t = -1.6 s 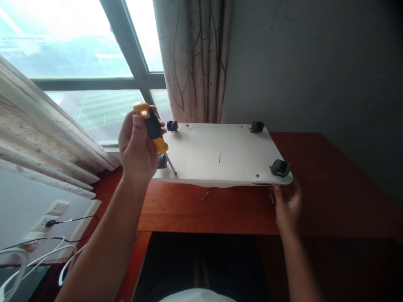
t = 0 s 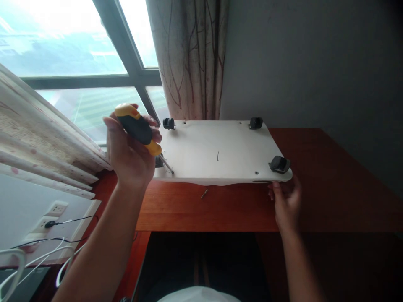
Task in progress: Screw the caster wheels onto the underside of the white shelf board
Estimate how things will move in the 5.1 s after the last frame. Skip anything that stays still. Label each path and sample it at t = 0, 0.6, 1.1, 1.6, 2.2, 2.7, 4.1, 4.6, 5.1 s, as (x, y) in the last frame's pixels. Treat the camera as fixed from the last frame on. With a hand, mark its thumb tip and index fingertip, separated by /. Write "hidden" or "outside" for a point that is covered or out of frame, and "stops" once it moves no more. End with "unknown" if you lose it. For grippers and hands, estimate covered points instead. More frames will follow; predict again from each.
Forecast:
left hand: (109, 112)/(137, 112) (116, 119)/(135, 111) (113, 119)/(131, 116) (128, 118)/(135, 117) (106, 113)/(136, 117) (120, 115)/(142, 111) (110, 110)/(148, 116) (118, 117)/(144, 114) (130, 121)/(140, 122)

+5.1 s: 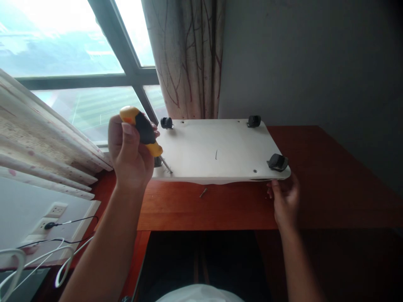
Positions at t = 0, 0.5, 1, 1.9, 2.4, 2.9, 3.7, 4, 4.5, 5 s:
yellow and black screwdriver: (147, 137) (144, 139) (148, 136) (148, 137) (147, 137) (148, 138) (152, 139) (145, 136) (122, 127) (144, 90)
metal screw: (203, 193) (203, 193) (203, 193) (203, 193) (203, 193) (203, 193) (203, 193) (200, 195) (189, 197) (184, 122)
left hand: (125, 121)/(136, 121) (132, 126)/(132, 121) (117, 118)/(140, 112) (115, 122)/(144, 115) (151, 132)/(130, 113) (132, 131)/(140, 118) (152, 136)/(153, 118) (128, 130)/(149, 123) (71, 111)/(137, 124) (137, 70)/(145, 79)
right hand: (272, 181)/(288, 171) (272, 181)/(288, 171) (273, 181)/(288, 171) (273, 181)/(287, 171) (274, 181)/(288, 171) (273, 182)/(288, 172) (217, 198)/(210, 188) (207, 195)/(203, 192) (204, 200)/(201, 202) (188, 118)/(186, 117)

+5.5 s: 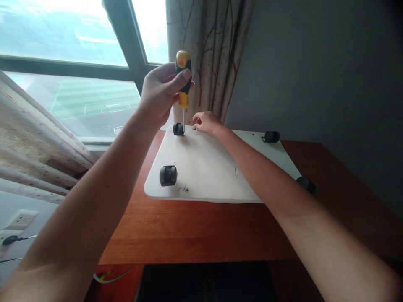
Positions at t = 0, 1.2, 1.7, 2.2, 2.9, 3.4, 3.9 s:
yellow and black screwdriver: (184, 88) (191, 90) (192, 88) (195, 92) stops
left hand: (193, 75)/(186, 75) (198, 77)/(191, 75) (200, 73)/(191, 73) (202, 80)/(197, 79) (201, 75)/(195, 73) (202, 77)/(195, 75) (198, 73)/(192, 72)
right hand: (197, 125)/(194, 122) (320, 194)/(315, 188) unknown

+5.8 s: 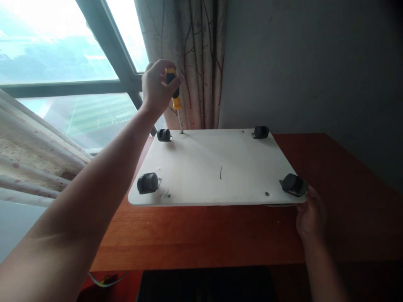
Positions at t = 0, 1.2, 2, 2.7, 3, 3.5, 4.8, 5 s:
yellow and black screwdriver: (176, 97) (170, 102) (165, 101) (170, 100) (176, 100) (175, 101) (171, 101) (168, 102)
left hand: (181, 78)/(177, 68) (175, 96)/(172, 89) (171, 89)/(159, 89) (178, 85)/(163, 84) (179, 94)/(179, 82) (180, 98)/(180, 85) (182, 87)/(166, 90) (180, 87)/(164, 88)

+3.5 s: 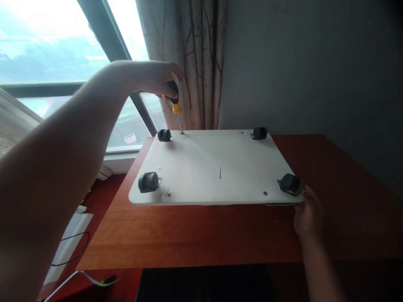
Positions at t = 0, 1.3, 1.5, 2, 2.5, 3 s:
left hand: (180, 99)/(180, 86) (182, 87)/(166, 91) (179, 87)/(164, 89) (182, 91)/(170, 88) (182, 94)/(174, 85) (177, 92)/(168, 83)

